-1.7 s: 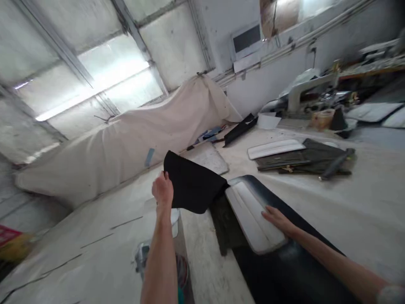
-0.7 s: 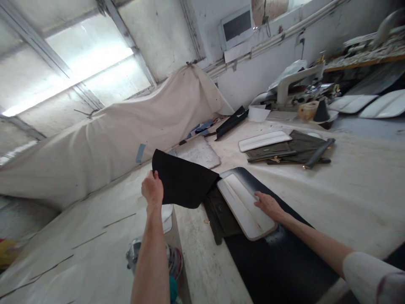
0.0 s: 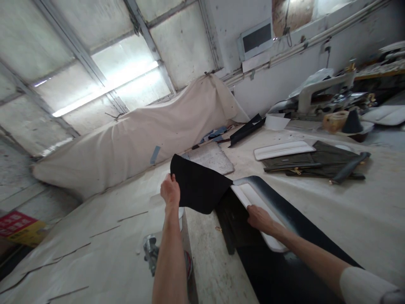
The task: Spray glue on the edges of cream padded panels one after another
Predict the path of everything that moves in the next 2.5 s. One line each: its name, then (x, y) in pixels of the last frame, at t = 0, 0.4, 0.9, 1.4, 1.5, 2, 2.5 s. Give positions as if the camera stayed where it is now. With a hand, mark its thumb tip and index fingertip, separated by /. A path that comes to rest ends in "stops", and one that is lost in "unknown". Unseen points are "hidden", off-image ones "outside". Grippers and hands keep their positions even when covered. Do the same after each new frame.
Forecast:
black masking sheet with cutout: (266, 236) (278, 250) (267, 254) (263, 247) (265, 247) (265, 246) (269, 246)
cream padded panel: (258, 215) (267, 214) (263, 216) (253, 213) (252, 210) (251, 211) (255, 212)
left hand: (173, 175)/(175, 177) (234, 243)/(239, 233) (236, 246)/(228, 232) (209, 209)/(207, 211) (210, 208)/(207, 210) (214, 206)/(209, 207) (220, 217)/(216, 212)
right hand: (248, 216)/(251, 214) (261, 209)/(262, 208) (257, 218)/(251, 215) (248, 218)/(245, 216) (247, 217)/(245, 216) (245, 217)/(245, 216) (257, 220)/(248, 217)

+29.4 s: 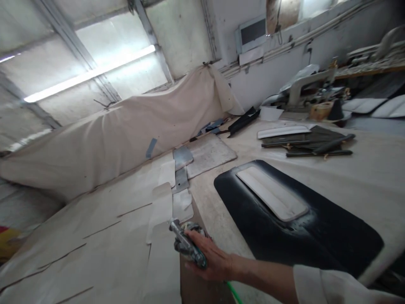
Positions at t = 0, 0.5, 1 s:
glue spray gun with green hose: (190, 243) (211, 231) (238, 224)
right hand: (192, 274)/(183, 236) (229, 295)/(209, 217) (326, 234)/(304, 193)

